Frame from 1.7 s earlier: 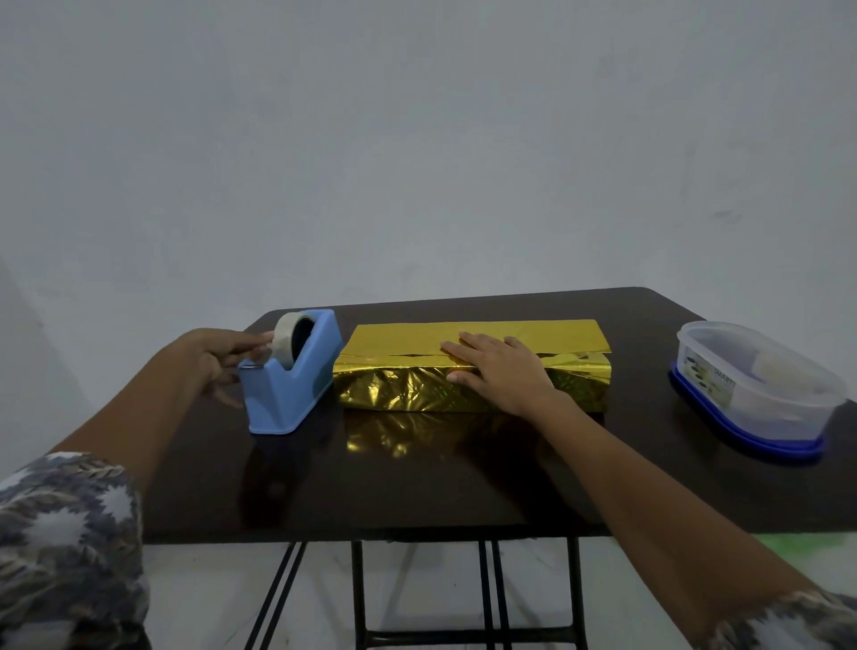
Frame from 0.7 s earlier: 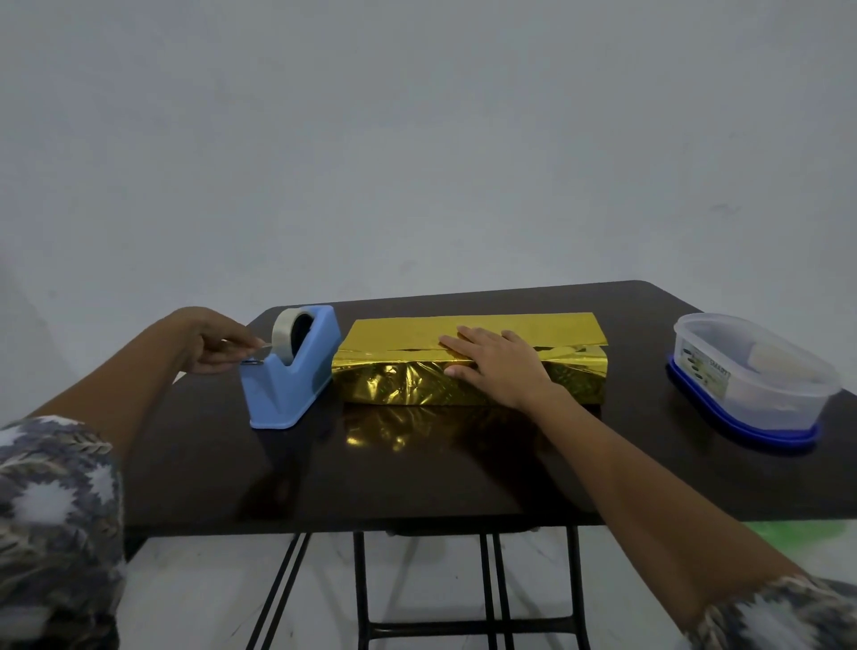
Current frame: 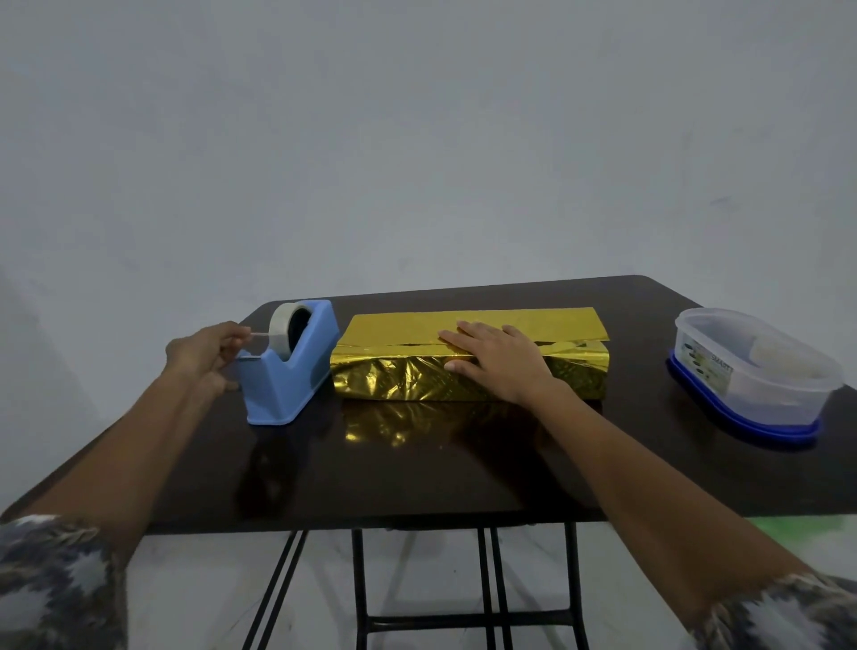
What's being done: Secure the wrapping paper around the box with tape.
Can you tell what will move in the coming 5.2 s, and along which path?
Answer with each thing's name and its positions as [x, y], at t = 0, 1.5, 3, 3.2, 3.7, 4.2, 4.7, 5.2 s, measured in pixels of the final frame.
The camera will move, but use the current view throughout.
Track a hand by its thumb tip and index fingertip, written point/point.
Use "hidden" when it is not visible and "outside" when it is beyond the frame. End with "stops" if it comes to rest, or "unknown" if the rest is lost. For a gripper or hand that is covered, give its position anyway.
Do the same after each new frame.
left hand: [254, 333]/[242, 334] [244, 357]/[229, 363] [265, 355]/[256, 380] [264, 355]/[260, 373] [244, 342]/[248, 360] [245, 352]/[248, 363] [235, 348]/[237, 358] [242, 340]/[242, 359]

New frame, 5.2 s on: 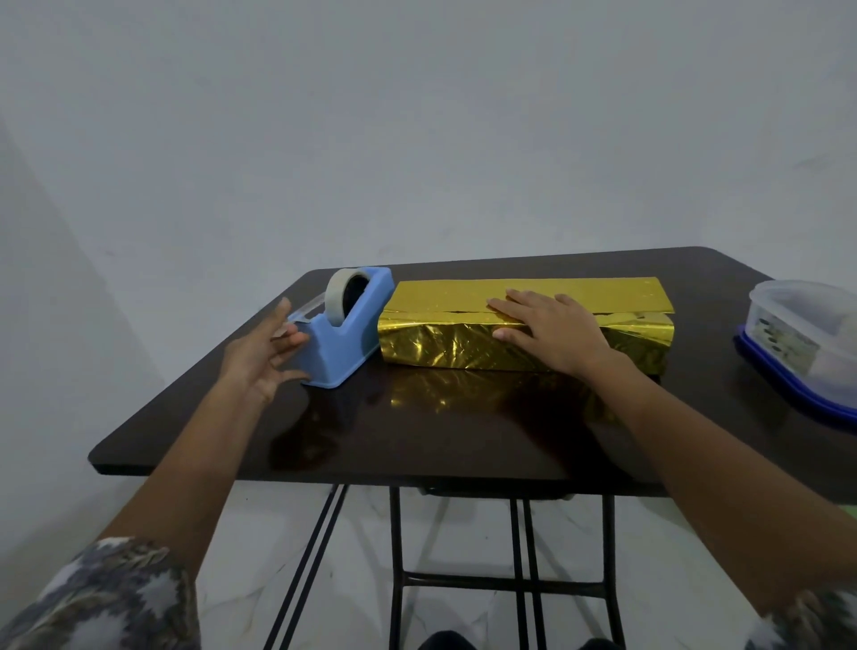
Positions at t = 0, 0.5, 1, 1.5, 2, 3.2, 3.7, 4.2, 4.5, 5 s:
blue tape dispenser: [343, 328] [345, 332] [344, 332] [360, 309] stops
piece of clear tape: hidden hidden hidden [299, 366] [439, 266] [446, 253] [439, 252] [469, 267] [521, 277] [521, 298]
left hand: [295, 303]/[295, 322] [295, 325]/[291, 334] [296, 313]/[300, 340] [300, 349]/[300, 372] [452, 275]/[451, 291] [477, 324]/[442, 259] [476, 325]/[437, 261] [473, 263]/[462, 265] [519, 280]/[513, 302] [523, 297]/[510, 314]
right hand: [494, 326]/[489, 293] [497, 329]/[491, 294] [496, 328]/[490, 293] [496, 329]/[491, 293] [495, 338]/[492, 297] [521, 315]/[532, 304] [536, 321]/[530, 290] stops

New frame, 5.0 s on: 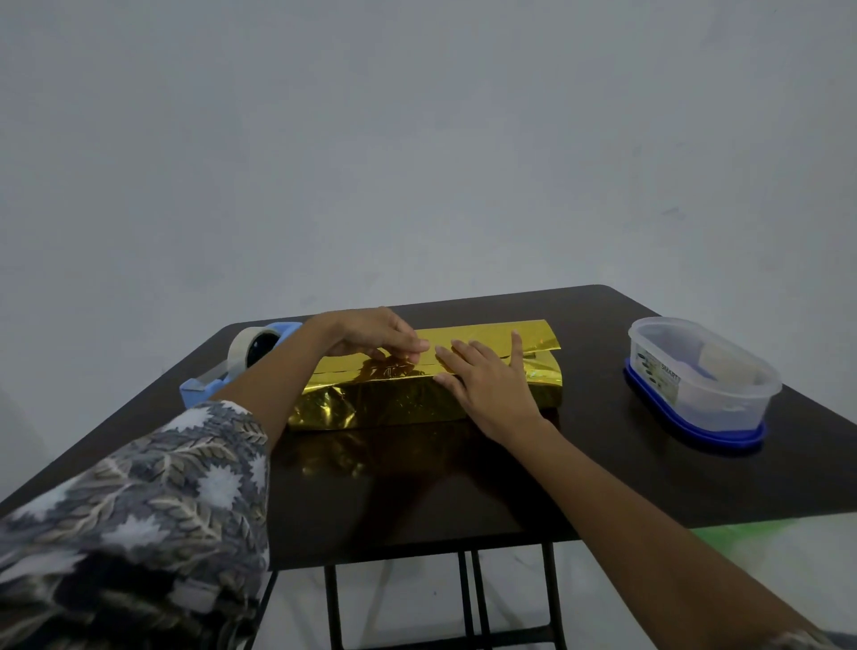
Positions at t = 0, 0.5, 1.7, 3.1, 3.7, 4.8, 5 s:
piece of clear tape: [426, 348] [426, 356] [427, 362] [434, 361] [436, 366] hidden hidden
left hand: [428, 348]/[416, 366] [430, 358]/[415, 366] [427, 362]/[414, 365] [440, 356]/[421, 363] [439, 365]/[420, 366] [406, 351]/[367, 360] [423, 360]/[382, 369]

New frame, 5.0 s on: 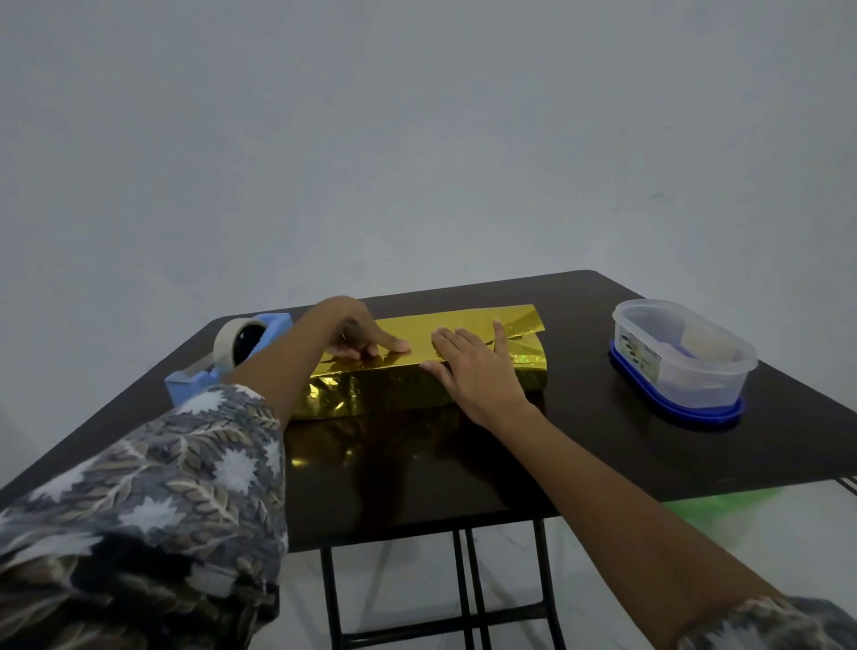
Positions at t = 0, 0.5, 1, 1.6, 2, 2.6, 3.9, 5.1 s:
blue tape dispenser: [225, 360] [225, 360] [225, 360] [169, 383] [154, 389] [162, 389] [171, 381] [171, 381]
piece of clear tape: hidden hidden hidden hidden hidden [167, 388] [354, 372] [348, 329]
left hand: [410, 348]/[369, 358] [399, 345]/[366, 355] [219, 354]/[191, 377] [215, 362]/[200, 378] [173, 380]/[169, 381] [183, 382]/[180, 416] [362, 363]/[333, 395] [348, 317]/[342, 326]
right hand: [424, 360]/[432, 328] [424, 361]/[433, 329] [418, 356]/[443, 336] [186, 395]/[217, 380] [184, 392]/[214, 381] [195, 398]/[219, 373] [347, 354]/[363, 378] [378, 384]/[388, 328]

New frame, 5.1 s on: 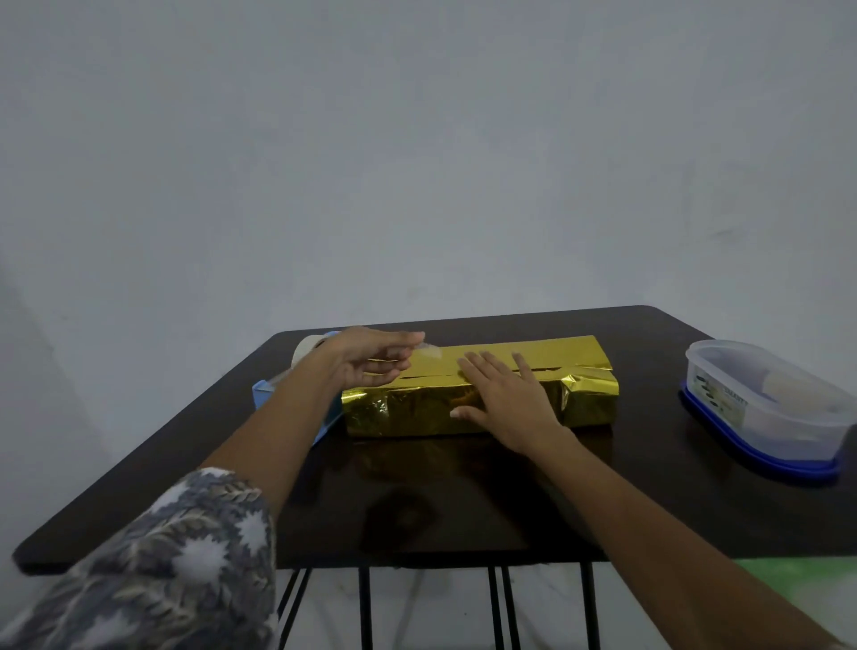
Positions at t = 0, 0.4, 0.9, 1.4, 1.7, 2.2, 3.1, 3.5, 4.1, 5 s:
piece of clear tape: [428, 350] [432, 373] [430, 376] [428, 378] [428, 378] [427, 377] [430, 379] hidden hidden hidden
left hand: [426, 339]/[417, 347] [435, 355]/[417, 361] [435, 361]/[415, 360] [435, 368]/[412, 366] [434, 370]/[410, 366] [425, 370]/[380, 372] [375, 365]/[340, 366] [430, 397]/[439, 369] [302, 372]/[285, 390] [268, 377]/[261, 379]
right hand: [448, 405]/[457, 351] [451, 402]/[456, 355] [451, 403]/[458, 357] [449, 402]/[458, 357] [449, 403]/[458, 356] [450, 401]/[457, 357] [449, 405]/[457, 356] [449, 404]/[456, 358] [451, 394]/[458, 354] [268, 400]/[291, 396]

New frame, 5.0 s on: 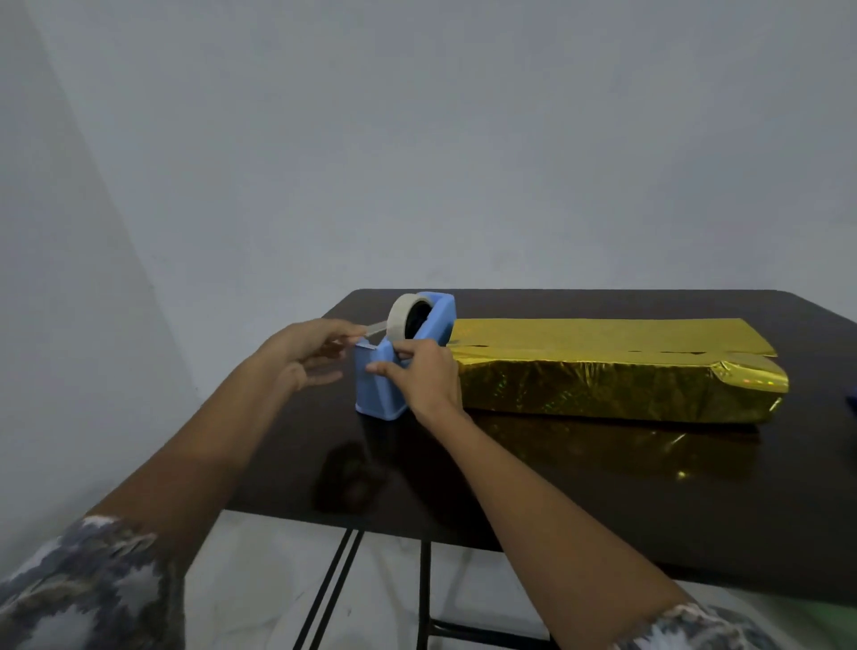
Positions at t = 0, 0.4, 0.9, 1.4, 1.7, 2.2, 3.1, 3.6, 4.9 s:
gold foil wrapping paper: [612, 370] [612, 370] [612, 370] [612, 370] [612, 370] [612, 370] [581, 367] stops
piece of clear tape: [374, 330] [358, 350] [340, 393] [647, 359] [683, 362] [699, 322] [702, 316] [683, 346] [674, 359]
left hand: [366, 335]/[359, 338] [359, 348]/[355, 375] [346, 377]/[334, 411] [652, 295]/[647, 367] [682, 297]/[680, 367] [675, 305]/[663, 305] [695, 313]/[667, 323] [692, 330]/[656, 332] [684, 346]/[647, 334]
right hand: [366, 360]/[386, 358] [379, 368]/[394, 342] [422, 338]/[421, 332] [699, 307]/[641, 349] [690, 343]/[672, 350] [730, 313]/[727, 317] [696, 343]/[709, 361] [696, 349]/[710, 366] [695, 356]/[704, 372]

